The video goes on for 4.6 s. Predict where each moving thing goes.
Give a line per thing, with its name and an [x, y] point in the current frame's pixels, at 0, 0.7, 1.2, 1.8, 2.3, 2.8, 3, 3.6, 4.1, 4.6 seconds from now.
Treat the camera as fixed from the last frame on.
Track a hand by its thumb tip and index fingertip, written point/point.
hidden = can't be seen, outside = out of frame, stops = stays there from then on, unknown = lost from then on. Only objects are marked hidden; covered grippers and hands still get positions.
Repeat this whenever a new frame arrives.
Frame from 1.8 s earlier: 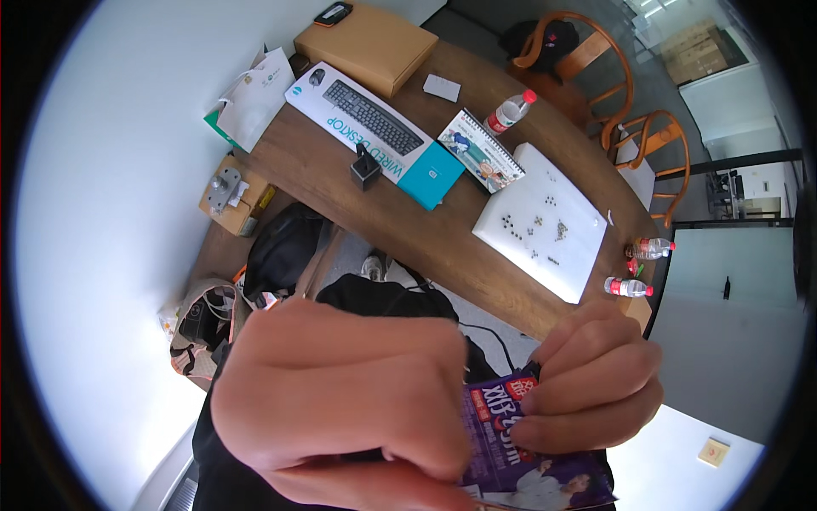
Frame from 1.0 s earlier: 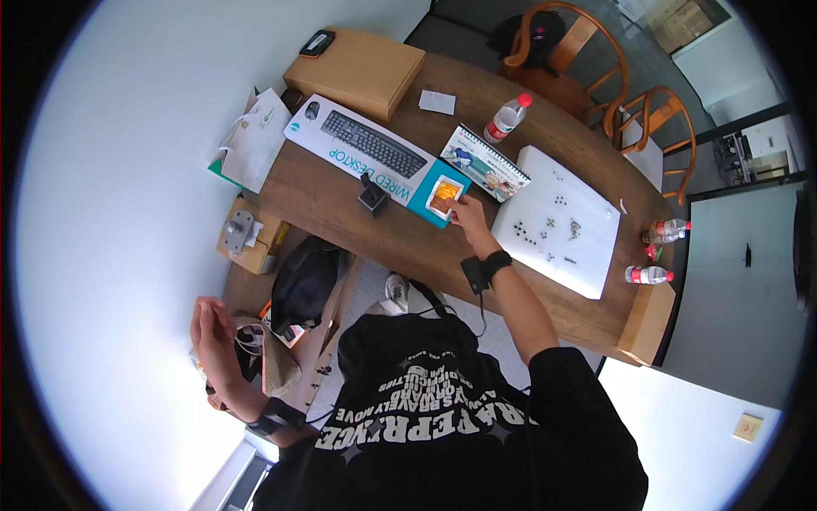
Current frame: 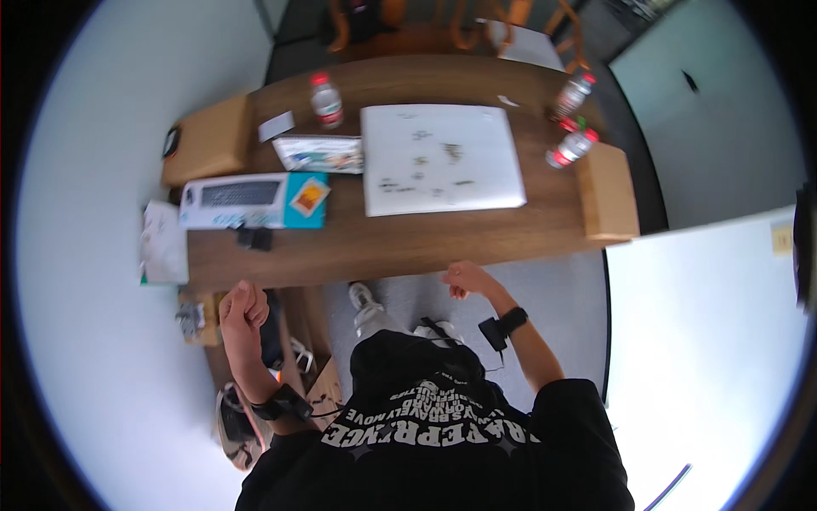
left hand: [243, 283]/[244, 312] [624, 247]/[612, 254] [670, 225]/[664, 228] [674, 177]/[672, 181] [648, 112]/[649, 118] [649, 72]/[649, 75] [639, 50]/[640, 54] outside/[603, 2] outside outside
right hand: [442, 278]/[453, 284] [595, 336]/[589, 344] [645, 326]/[641, 330] [677, 252]/[674, 255] [669, 167]/[668, 171] [671, 134]/[670, 136] [664, 100]/[663, 102] [639, 49]/[638, 51] [635, 35]/[634, 37] [615, 0]/[613, 2]

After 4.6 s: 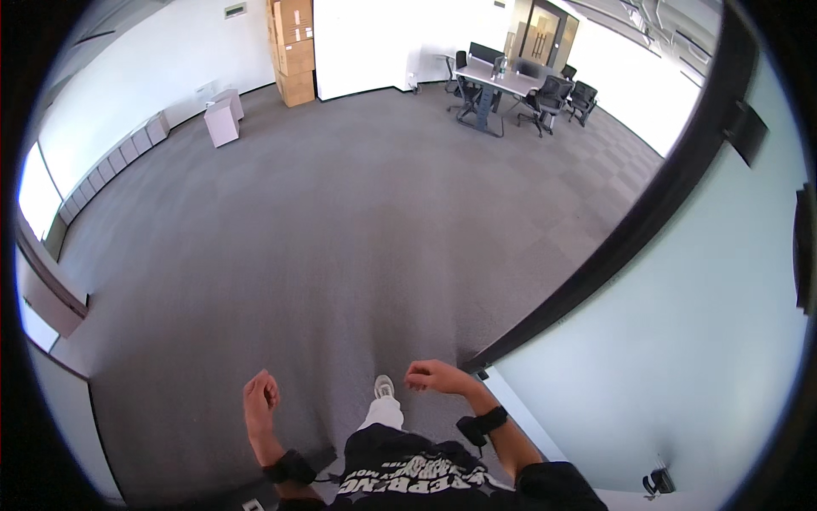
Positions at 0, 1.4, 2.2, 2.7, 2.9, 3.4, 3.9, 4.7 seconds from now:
left hand: [265, 374]/[267, 394] [331, 108]/[333, 113] [360, 69]/[360, 72] [360, 60]/[362, 62] [376, 52]/[376, 54] [368, 47]/[369, 49] [374, 46]/[375, 47] [402, 40]/[402, 41]
right hand: [408, 380]/[407, 384] [426, 120]/[424, 125] [425, 80]/[424, 83] [413, 68]/[413, 70] [416, 65]/[415, 68] [414, 56]/[413, 58] [416, 53]/[416, 55] [436, 48]/[436, 49]

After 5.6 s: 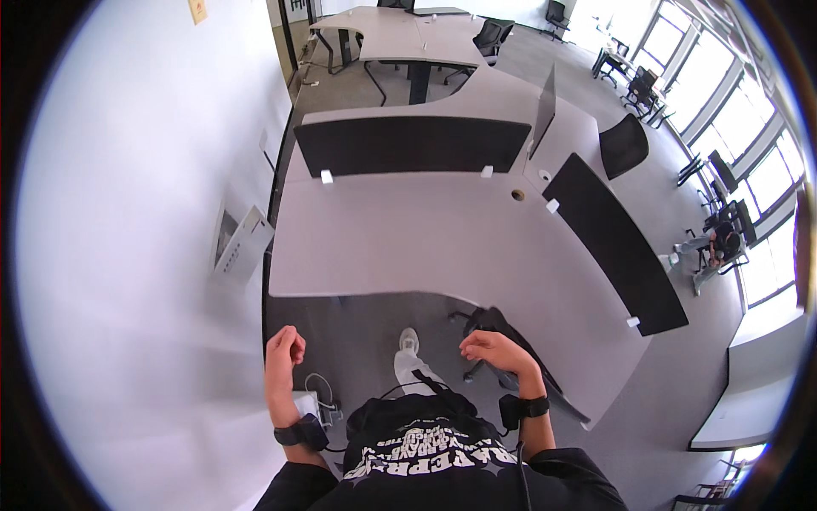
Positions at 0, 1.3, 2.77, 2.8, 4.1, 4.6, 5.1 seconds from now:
black desk divider panel: [412, 143] [415, 164] [433, 180] [434, 185] [462, 273] [464, 268] [452, 271]
left hand: [292, 327]/[297, 346] [299, 152]/[286, 156] [261, 164]/[261, 167] [261, 169]/[261, 172] [360, 202]/[347, 206] [377, 190]/[364, 198] [369, 194]/[367, 198]
right hand: [470, 349]/[464, 348] [539, 149]/[537, 156] [576, 156]/[562, 152] [578, 163]/[565, 158] [614, 278]/[603, 283] [598, 281]/[587, 286] [575, 271]/[571, 279]

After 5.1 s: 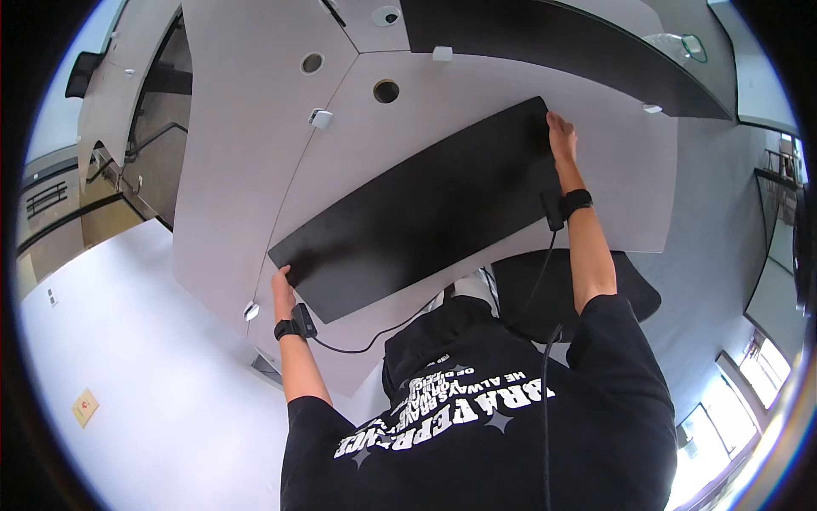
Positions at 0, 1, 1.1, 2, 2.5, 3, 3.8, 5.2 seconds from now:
black desk divider panel: [419, 217] [436, 197] stops
black desk divider panel: [568, 41] [568, 41] [568, 41] [568, 41] [568, 41] [590, 54] [570, 51] [565, 57]
left hand: [286, 265]/[290, 266] [306, 309]/[309, 296] [304, 329]/[309, 316] [367, 254]/[377, 234] [456, 78]/[437, 46] [440, 25]/[380, 8] outside outside
right hand: [552, 111]/[551, 114] [403, 171]/[398, 156] [345, 243]/[340, 225] [743, 362]/[753, 341] [753, 143]/[752, 139] [731, 116]/[724, 120] [729, 114]/[720, 111] [728, 138]/[712, 123]

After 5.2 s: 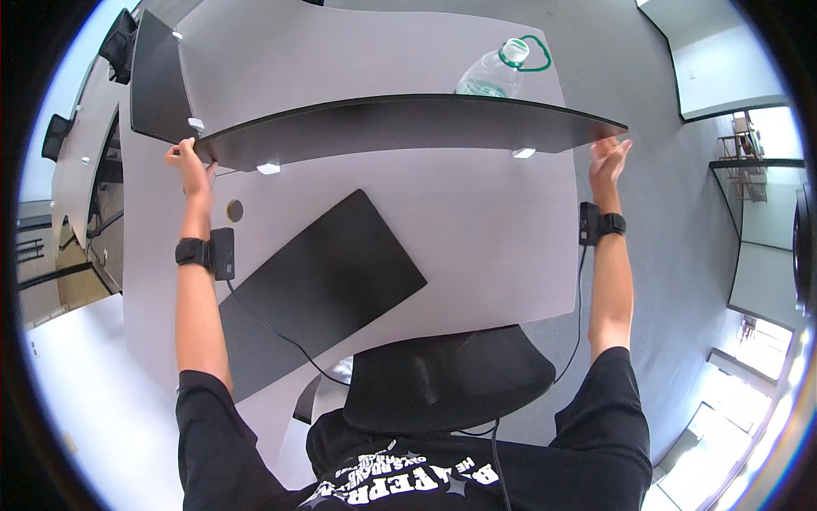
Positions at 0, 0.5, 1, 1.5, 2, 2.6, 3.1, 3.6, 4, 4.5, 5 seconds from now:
black desk divider panel: [319, 287] [319, 287] [319, 287] [319, 287] [319, 287] [319, 287] [319, 287] [319, 287] [293, 279] [264, 270] hidden
black desk divider panel: [402, 124] [390, 128] [378, 118] [357, 118] [302, 255] [276, 347] [292, 319] [292, 315] [288, 316] stops
left hand: [190, 139]/[182, 145] [184, 147]/[175, 154] [195, 134]/[192, 140] [167, 154]/[184, 146] [113, 315]/[121, 295] [190, 373]/[193, 370] [202, 350]/[203, 344] [204, 349]/[203, 345] [206, 349]/[203, 345] [234, 375]/[235, 381] [231, 373]/[225, 375]
right hand: [629, 142]/[606, 132] [562, 139]/[550, 129] [610, 132]/[597, 116] [610, 124]/[602, 111] [592, 198]/[574, 185] [453, 239]/[451, 261] [446, 240]/[451, 245] [431, 253]/[439, 248] [419, 258]/[432, 248] [420, 259]/[439, 232] [425, 255]/[441, 231]

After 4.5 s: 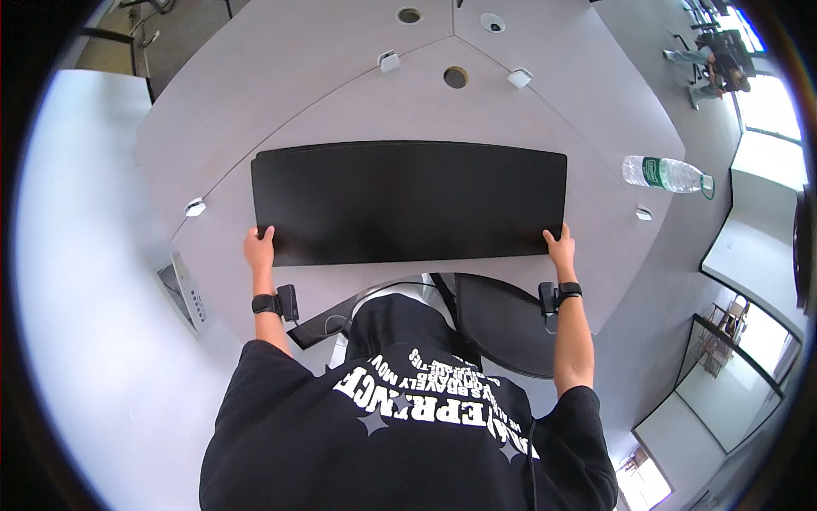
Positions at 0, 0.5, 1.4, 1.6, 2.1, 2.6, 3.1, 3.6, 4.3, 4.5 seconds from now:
black desk divider panel: [408, 203] [409, 197] [433, 195] stops
left hand: [271, 226]/[262, 233] [271, 222]/[257, 220] [269, 215]/[243, 207] [296, 197]/[271, 177] [510, 332]/[524, 309] [574, 385]/[582, 374] [638, 360]/[641, 353] [663, 343]/[663, 335] [685, 251]/[681, 246] [708, 233]/[703, 228]
right hand: [544, 231]/[564, 222] [546, 231]/[564, 222] [568, 268]/[584, 243] [596, 357]/[613, 329] [638, 470]/[645, 464] [641, 472]/[646, 467] [618, 429]/[619, 426] [632, 408]/[631, 405] [699, 310]/[696, 307] [711, 290]/[709, 286]

